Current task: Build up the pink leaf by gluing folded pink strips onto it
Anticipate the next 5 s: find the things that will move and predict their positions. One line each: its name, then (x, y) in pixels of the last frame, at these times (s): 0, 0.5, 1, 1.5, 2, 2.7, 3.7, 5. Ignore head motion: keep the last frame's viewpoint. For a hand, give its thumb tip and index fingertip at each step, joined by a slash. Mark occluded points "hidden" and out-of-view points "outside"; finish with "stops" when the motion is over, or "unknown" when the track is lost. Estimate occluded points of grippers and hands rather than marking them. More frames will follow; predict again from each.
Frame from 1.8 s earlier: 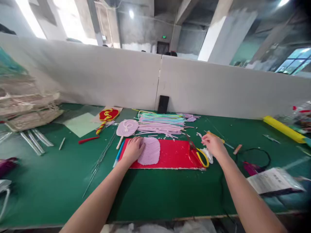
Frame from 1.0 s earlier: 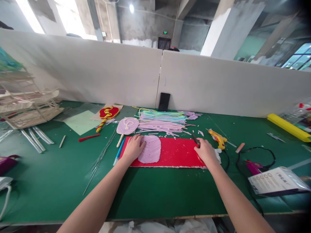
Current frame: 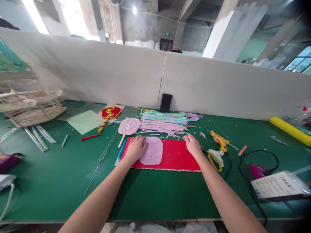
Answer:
pink pipe-cleaner leaf: (152, 151) (152, 151) (152, 151) (152, 151) (154, 154) (157, 162) (157, 166) (156, 169)
left hand: (146, 143)/(146, 138) (145, 144)/(146, 139) (146, 143)/(145, 137) (145, 142)/(146, 138) (148, 143)/(148, 140) (155, 143)/(154, 146) (158, 147)/(155, 149) (157, 147)/(157, 149)
right hand: (186, 137)/(183, 139) (180, 133)/(177, 137) (179, 137)/(178, 135) (172, 140)/(174, 133) (179, 136)/(176, 134) (161, 145)/(160, 146) (160, 146)/(160, 146) (160, 146)/(160, 148)

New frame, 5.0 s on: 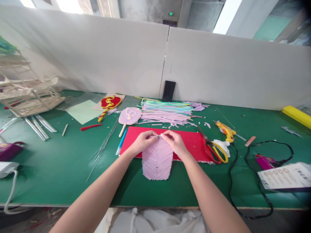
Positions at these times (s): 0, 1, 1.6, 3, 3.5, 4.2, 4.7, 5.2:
pink pipe-cleaner leaf: (157, 159) (157, 159) (157, 158) (171, 128) stops
left hand: (158, 136)/(158, 139) (157, 137)/(157, 137) (153, 133)/(152, 133) (160, 139)/(158, 139) (160, 140)/(157, 141) (158, 135)/(156, 135) (156, 130)/(154, 135) (157, 132)/(155, 136)
right hand: (162, 135)/(162, 138) (161, 136)/(161, 139) (162, 135)/(162, 138) (184, 124)/(187, 119) (183, 124)/(185, 120) stops

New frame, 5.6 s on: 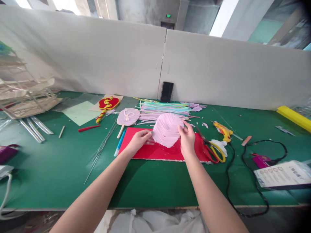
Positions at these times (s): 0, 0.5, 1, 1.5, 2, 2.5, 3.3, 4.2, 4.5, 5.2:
pink pipe-cleaner leaf: (168, 129) (169, 130) (168, 130) (166, 131) (158, 137) (159, 137) (160, 133) (158, 135) stops
left hand: (155, 132)/(153, 137) (157, 139)/(157, 141) (158, 141)/(156, 141) (158, 140)/(157, 138) (156, 138)/(156, 136) (155, 136)/(156, 133) (155, 135)/(156, 132) (154, 136)/(155, 133) (155, 136)/(155, 132) (155, 136)/(156, 130)
right hand: (179, 126)/(182, 121) (180, 126)/(184, 121) (180, 126)/(184, 121) (177, 126)/(181, 121) (168, 130)/(167, 129) (167, 131)/(165, 129) (165, 134)/(164, 129) (166, 133)/(164, 131) (165, 134)/(162, 133) (164, 135)/(161, 134)

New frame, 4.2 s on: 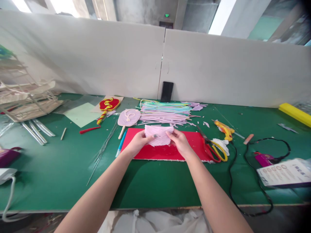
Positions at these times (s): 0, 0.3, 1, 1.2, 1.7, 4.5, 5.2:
yellow hot glue gun: (225, 129) (225, 129) (225, 129) (225, 129) (225, 129) hidden (195, 121)
left hand: (156, 136)/(156, 133) (156, 136)/(156, 132) (156, 136)/(157, 130) (156, 136)/(157, 131) (157, 135)/(156, 132) (157, 140)/(156, 140) (151, 132)/(152, 131)

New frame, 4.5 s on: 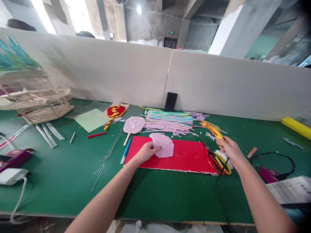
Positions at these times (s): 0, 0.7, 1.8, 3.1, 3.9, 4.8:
pink pipe-cleaner leaf: (162, 145) (159, 141) (168, 130) (161, 127) (164, 126) (164, 127)
yellow hot glue gun: hidden (199, 132) (194, 136) (191, 134) (189, 134) (186, 136)
left hand: (161, 148)/(160, 148) (156, 140)/(157, 139) (167, 131)/(167, 129) (164, 128)/(161, 133) (162, 129)/(162, 126) (164, 130)/(164, 127)

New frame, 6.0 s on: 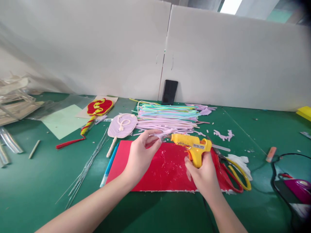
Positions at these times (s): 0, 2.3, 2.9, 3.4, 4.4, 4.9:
pink pipe-cleaner leaf: (161, 134) (163, 136) (153, 155) stops
left hand: (160, 140)/(161, 135) (162, 143)/(162, 136) (148, 177)/(151, 164) (152, 176)/(154, 175) (144, 169)/(148, 171) (143, 170)/(148, 170)
right hand: (184, 157)/(191, 150) (195, 146)/(198, 147) (203, 148)/(213, 152) (163, 170)/(161, 171) (157, 173)/(156, 173) (159, 173)/(157, 174)

